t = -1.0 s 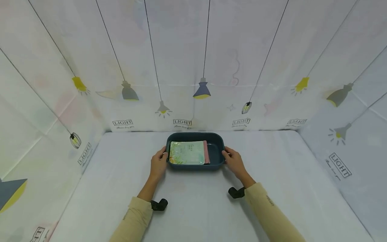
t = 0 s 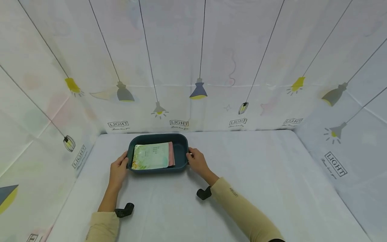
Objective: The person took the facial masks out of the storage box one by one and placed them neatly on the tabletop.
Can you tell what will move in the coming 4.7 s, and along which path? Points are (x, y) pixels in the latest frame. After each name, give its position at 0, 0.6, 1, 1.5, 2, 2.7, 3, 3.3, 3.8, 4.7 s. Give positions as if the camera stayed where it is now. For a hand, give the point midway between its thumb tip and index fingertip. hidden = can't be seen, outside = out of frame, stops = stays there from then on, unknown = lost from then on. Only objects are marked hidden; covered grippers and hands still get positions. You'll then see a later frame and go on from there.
pink and silver facial mask packet: (171, 155) (165, 156) (162, 155) stops
right hand: (192, 150) (186, 151) (187, 151) (188, 152) (188, 147) (173, 147) (168, 154) (167, 155) (163, 155) (168, 149)

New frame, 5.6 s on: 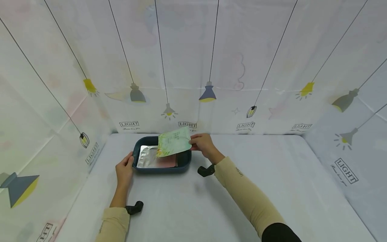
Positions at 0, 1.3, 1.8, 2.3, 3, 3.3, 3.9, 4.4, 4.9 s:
green facial mask packet: (174, 143) (210, 138) (212, 143) stops
right hand: (194, 140) (230, 137) (231, 142) (231, 145) (231, 144) (224, 142) (205, 138) (191, 140) (179, 150)

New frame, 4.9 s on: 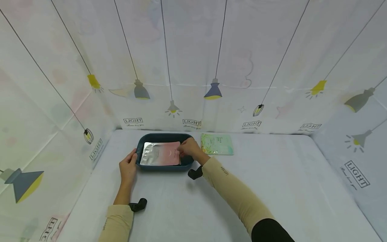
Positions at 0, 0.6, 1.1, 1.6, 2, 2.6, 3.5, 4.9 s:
pink and silver facial mask packet: (160, 154) (160, 154) (159, 153) (159, 153) (158, 152) (162, 151) (186, 143) (232, 135)
right hand: (183, 149) (181, 153) (180, 151) (179, 151) (180, 149) (186, 145) (206, 139) (252, 133)

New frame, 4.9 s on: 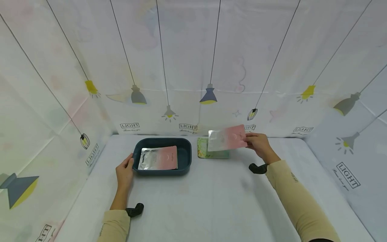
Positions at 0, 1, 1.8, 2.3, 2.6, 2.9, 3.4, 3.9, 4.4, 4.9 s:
pink and silver facial mask packet: (227, 138) (244, 146) (247, 149) stops
right hand: (247, 136) (263, 143) (267, 148) (266, 150) (264, 149) (261, 146) (244, 141) (222, 138) (198, 139) (181, 149)

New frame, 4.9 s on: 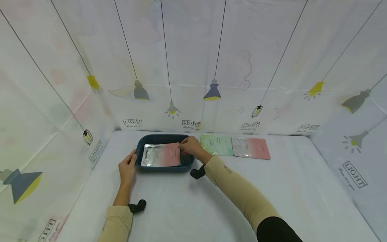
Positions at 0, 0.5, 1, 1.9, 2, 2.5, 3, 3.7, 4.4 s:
pink and silver facial mask packet: (161, 155) (161, 155) (159, 155) (159, 152) (160, 151) (163, 149) (165, 145) (175, 143) (189, 143)
right hand: (184, 146) (181, 155) (181, 154) (179, 148) (179, 147) (183, 144) (187, 141) (196, 138) (211, 140)

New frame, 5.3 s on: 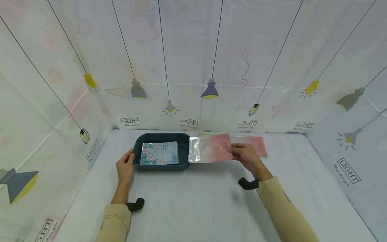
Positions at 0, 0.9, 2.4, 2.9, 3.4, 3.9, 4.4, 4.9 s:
pink and silver facial mask packet: (210, 149) (217, 164) (218, 168) stops
right hand: (232, 146) (239, 161) (240, 162) (225, 149) (210, 141) (192, 138) (180, 147) (180, 151)

